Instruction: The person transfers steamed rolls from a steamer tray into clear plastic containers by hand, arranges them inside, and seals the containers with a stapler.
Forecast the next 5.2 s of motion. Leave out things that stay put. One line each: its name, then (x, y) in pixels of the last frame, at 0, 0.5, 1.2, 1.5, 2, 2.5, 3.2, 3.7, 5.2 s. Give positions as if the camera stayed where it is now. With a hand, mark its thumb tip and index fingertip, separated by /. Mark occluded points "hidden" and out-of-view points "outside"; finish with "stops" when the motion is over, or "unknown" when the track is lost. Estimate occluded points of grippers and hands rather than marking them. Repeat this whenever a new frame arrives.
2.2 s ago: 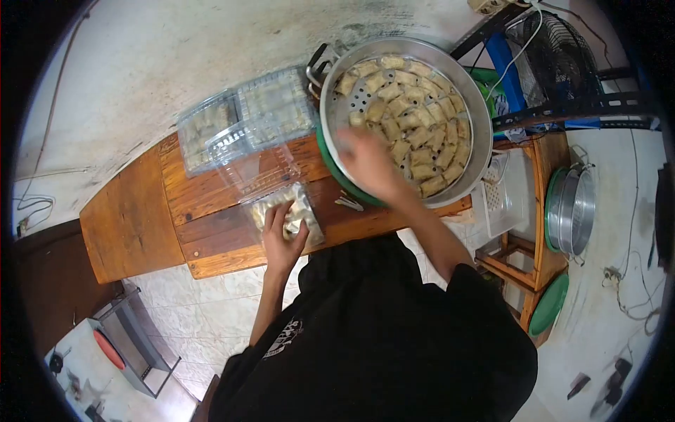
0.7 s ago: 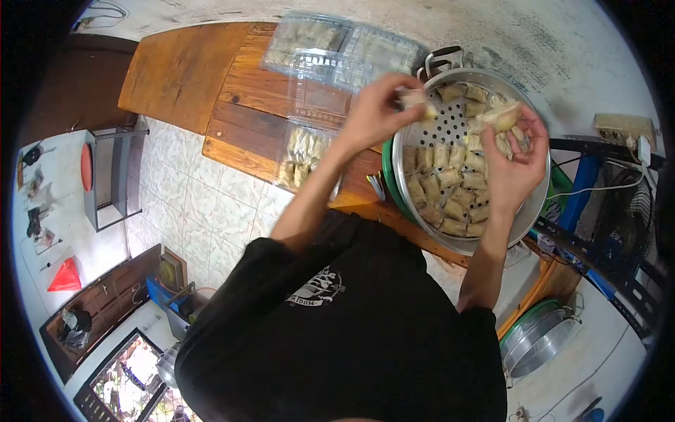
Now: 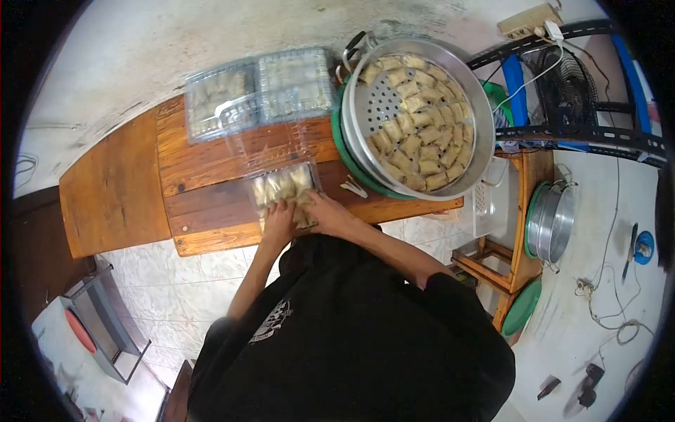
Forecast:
bunch of steamed rolls: (304, 209) (317, 206) (317, 206) hidden hidden hidden hidden hidden hidden
steamed roll: hidden hidden (398, 106) (419, 111) (275, 192) (259, 186) stops
steamed roll: hidden hidden hidden (374, 120) (268, 206) stops
left hand: (295, 224)/(294, 204) (375, 146)/(371, 141) (377, 145)/(372, 139) (377, 133)/(363, 102) (276, 206)/(252, 207) (265, 207)/(254, 205) (394, 171)/(390, 165) (395, 153)/(379, 133) (395, 141)/(391, 118)
right hand: (315, 219)/(307, 206) (392, 141)/(380, 133) (407, 114)/(404, 91) (419, 126)/(420, 101) (263, 200)/(285, 186) (253, 197)/(263, 181) (411, 160)/(403, 154) (416, 149)/(409, 124) (416, 132)/(406, 114)

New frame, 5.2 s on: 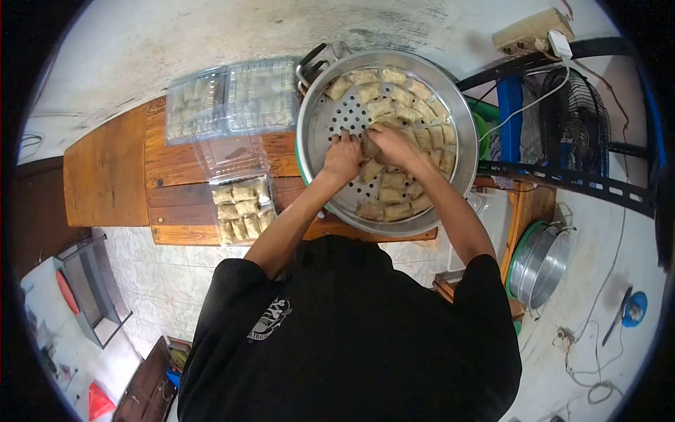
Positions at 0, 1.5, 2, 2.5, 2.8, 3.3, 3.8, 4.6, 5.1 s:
clear plastic clamshell container: (244, 210) (244, 210) (244, 210) (233, 219) (246, 211) (249, 213) (251, 216) (240, 219) (240, 218)
small metal stapler: (309, 206) (309, 206) (309, 206) (305, 202) (310, 216) (280, 236) (275, 232) (234, 245) (252, 238)
left hand: (355, 164)/(354, 138) (254, 191)/(272, 184) (257, 200)/(268, 190) (223, 189)/(220, 167) (200, 171)/(214, 162) (266, 246)/(286, 224) (269, 244)/(287, 225) (241, 242)/(256, 234) (241, 241)/(258, 232)
right hand: (380, 157)/(371, 135) (269, 208)/(279, 198) (263, 209)/(271, 205) (297, 213)/(306, 205) (300, 223)/(312, 221) (270, 242)/(280, 240) (271, 238)/(279, 236) (226, 245)/(234, 245) (247, 240)/(255, 242)

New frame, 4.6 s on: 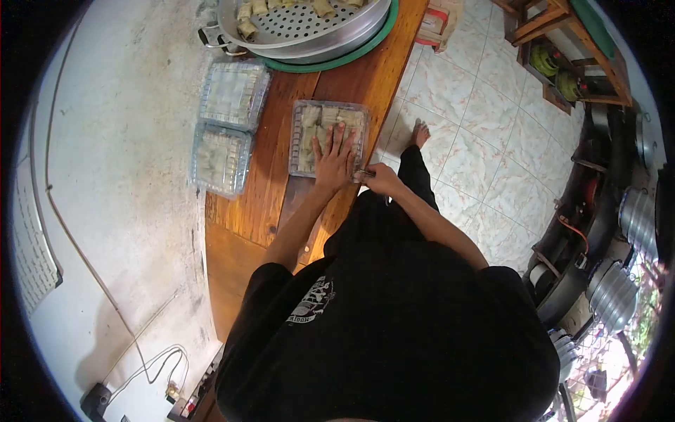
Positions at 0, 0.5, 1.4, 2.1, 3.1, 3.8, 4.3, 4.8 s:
clear plastic clamshell container: (328, 140) (328, 140) (302, 168) (301, 167) (298, 183) (296, 181) (281, 205) (246, 233)
small metal stapler: (363, 174) (364, 152) (348, 178) (329, 144) (332, 146) (336, 175) (322, 193) (289, 146)
left hand: (352, 153)/(352, 131) (353, 152)/(351, 128) (327, 164)/(317, 145) (325, 162)/(315, 144) (331, 175)/(307, 150) (333, 182)/(311, 150) (299, 196)/(282, 182) (242, 222)/(230, 221)
right hand: (354, 177)/(363, 175) (360, 153)/(370, 150) (342, 186)/(349, 177) (325, 146)/(335, 140) (320, 150)/(329, 147) (328, 180)/(337, 174) (313, 200)/(319, 190) (288, 148)/(282, 139)

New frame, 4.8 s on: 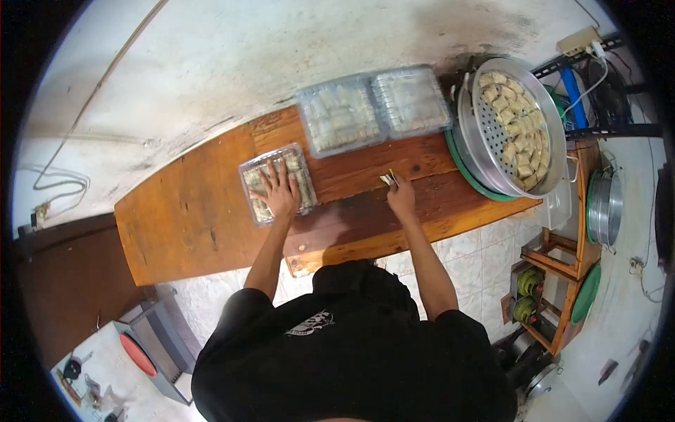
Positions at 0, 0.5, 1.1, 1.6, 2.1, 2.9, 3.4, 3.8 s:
clear plastic clamshell container: (277, 184) (270, 138) hidden hidden hidden hidden hidden (271, 140)
clear plastic clamshell container: hidden hidden hidden hidden hidden hidden (610, 198) (497, 295)
small metal stapler: (389, 179) (405, 172) stops
left hand: (292, 176)/(281, 160) (298, 118)/(286, 105) (651, 169)/(649, 162) (626, 119)/(625, 109) (631, 126)/(630, 116) unknown
right hand: (392, 183)/(394, 171) (453, 293)/(457, 284) (531, 294)/(532, 289) (474, 277)/(470, 273) (482, 257)/(481, 257) (490, 272)/(487, 270) (515, 290)/(520, 281) (532, 260)/(542, 245)

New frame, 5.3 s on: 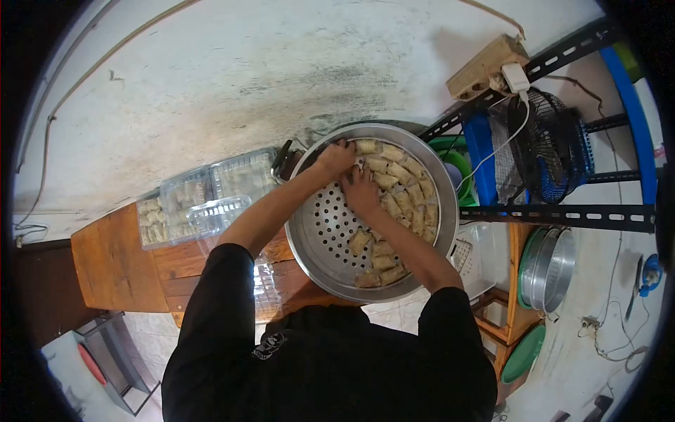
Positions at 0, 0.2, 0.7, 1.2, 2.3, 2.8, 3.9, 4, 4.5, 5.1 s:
clear plastic clamshell container: (264, 290) (264, 290) (264, 290) (264, 290) (248, 284) (247, 297) stops
bunch of steamed rolls: hidden hidden (357, 172) (392, 174) (252, 305) (246, 305) (266, 307) (266, 307) (266, 307) hidden
steamed roll: hidden hidden hidden hidden hidden hidden hidden hidden (379, 209) (330, 222)
left hand: (344, 163)/(345, 154) (342, 164)/(345, 152) (338, 167)/(354, 150) (347, 171)/(350, 150) (243, 302)/(238, 291) (238, 318)/(231, 299) (263, 301)/(240, 293) (308, 288)/(288, 276) (371, 248)/(360, 232) (269, 326)/(257, 322)
right hand: (347, 187)/(343, 174) (347, 185)/(345, 171) (347, 182)/(350, 166) (386, 178)/(396, 164) (255, 313)/(246, 300) (250, 317)/(240, 310) (394, 242)/(390, 225) (382, 230)/(373, 214) (384, 220)/(375, 210) (319, 238)/(320, 213)

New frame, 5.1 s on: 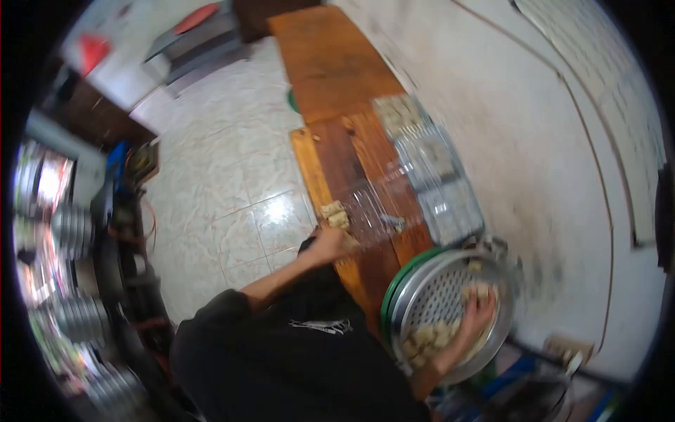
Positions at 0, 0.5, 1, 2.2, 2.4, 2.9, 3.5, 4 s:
steamed roll: (478, 292) (367, 229) (358, 220) stops
steamed roll: (475, 266) hidden hidden (459, 271) (466, 254) (360, 198) (389, 214) (389, 214)
left hand: (355, 251)/(352, 237) (349, 210)/(362, 202) (346, 209)/(363, 202) (351, 233)/(358, 227) (334, 209)/(339, 198) (348, 208)/(354, 193) (433, 271)/(443, 266) (363, 234)/(370, 227)
right hand: (471, 289)/(483, 284) (361, 228)/(373, 227) (351, 224)/(362, 215) (469, 266)/(478, 267) (465, 254)/(471, 252) (363, 202)/(367, 200) (402, 334)/(408, 329) (405, 336)/(408, 328)

